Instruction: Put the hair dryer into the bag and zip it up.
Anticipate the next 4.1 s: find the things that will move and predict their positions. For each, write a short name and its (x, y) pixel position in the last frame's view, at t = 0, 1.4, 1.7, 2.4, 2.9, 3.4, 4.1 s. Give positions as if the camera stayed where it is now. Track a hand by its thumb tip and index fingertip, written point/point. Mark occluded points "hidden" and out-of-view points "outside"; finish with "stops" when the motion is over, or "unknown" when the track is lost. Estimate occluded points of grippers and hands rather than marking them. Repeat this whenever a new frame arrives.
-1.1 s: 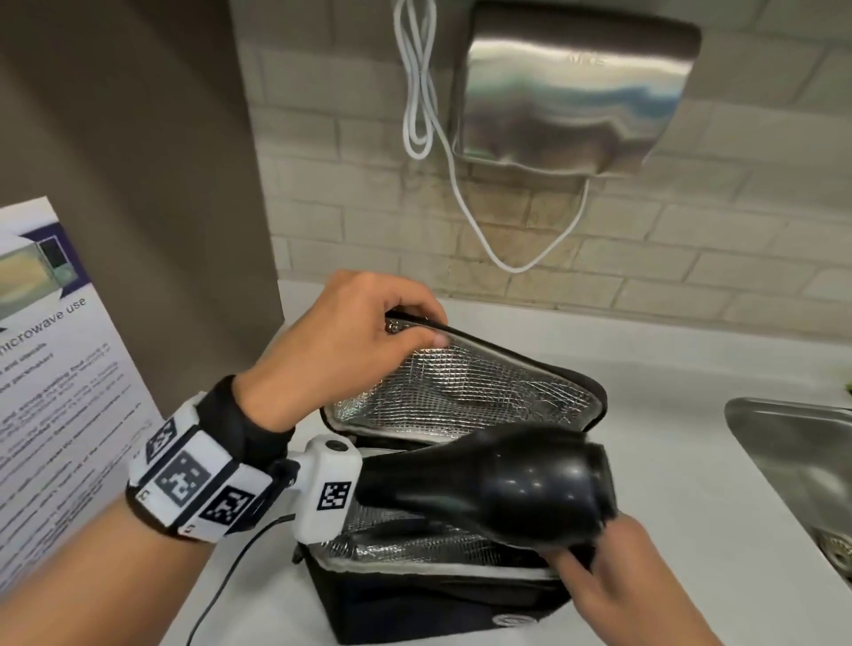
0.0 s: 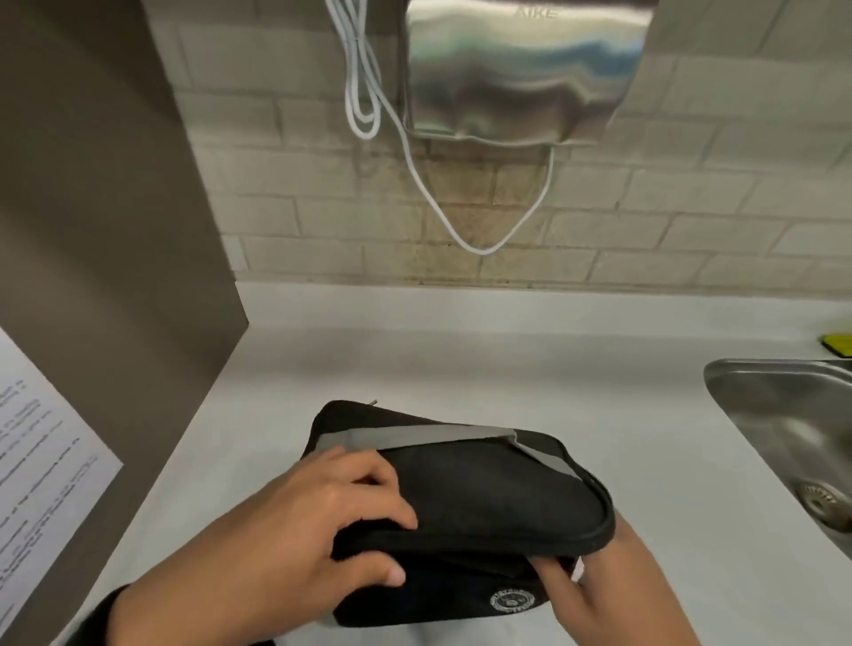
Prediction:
black insulated zip bag: (455, 517) (432, 507) (436, 500) (436, 492) (431, 470) (446, 481) (440, 491)
left hand: (417, 581)/(428, 540) (535, 440)/(524, 438) (533, 439)/(522, 442) (518, 420)/(519, 425) (493, 381)/(494, 387) (520, 357)/(520, 356) (587, 546)/(572, 570)
right hand: (527, 537)/(515, 473) (552, 446)/(527, 441) (556, 453)/(533, 450) (584, 451)/(570, 456) (604, 489)/(599, 502) (576, 530)/(585, 543) (565, 542)/(581, 558)

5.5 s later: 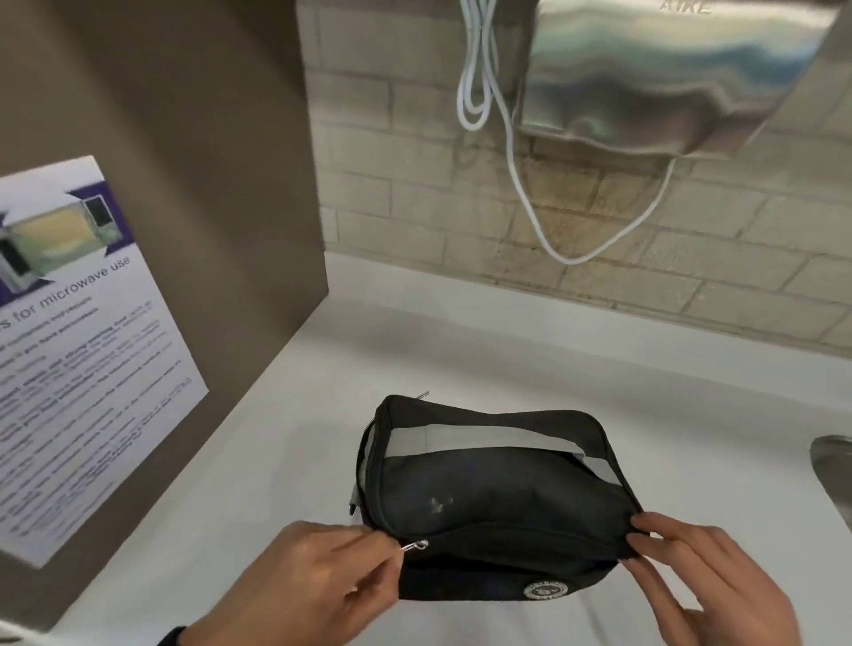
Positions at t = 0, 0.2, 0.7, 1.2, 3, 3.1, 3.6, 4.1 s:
black insulated zip bag: (493, 501) (499, 497) (491, 496) (490, 495) (458, 486) (439, 460) (386, 356) (385, 345)
left hand: (385, 561)/(368, 586) (348, 526)/(347, 544) (349, 539)/(351, 553) (334, 494)/(346, 503) (344, 522)/(353, 497) (331, 471)/(327, 476) (312, 324)/(307, 336) (315, 322)/(304, 327)
right hand: (631, 546)/(631, 550) (627, 538)/(629, 541) (384, 531)/(398, 504) (389, 534)/(404, 543) (524, 564)/(544, 504) (507, 531)/(516, 487) (438, 389)/(451, 370) (440, 373)/(463, 356)

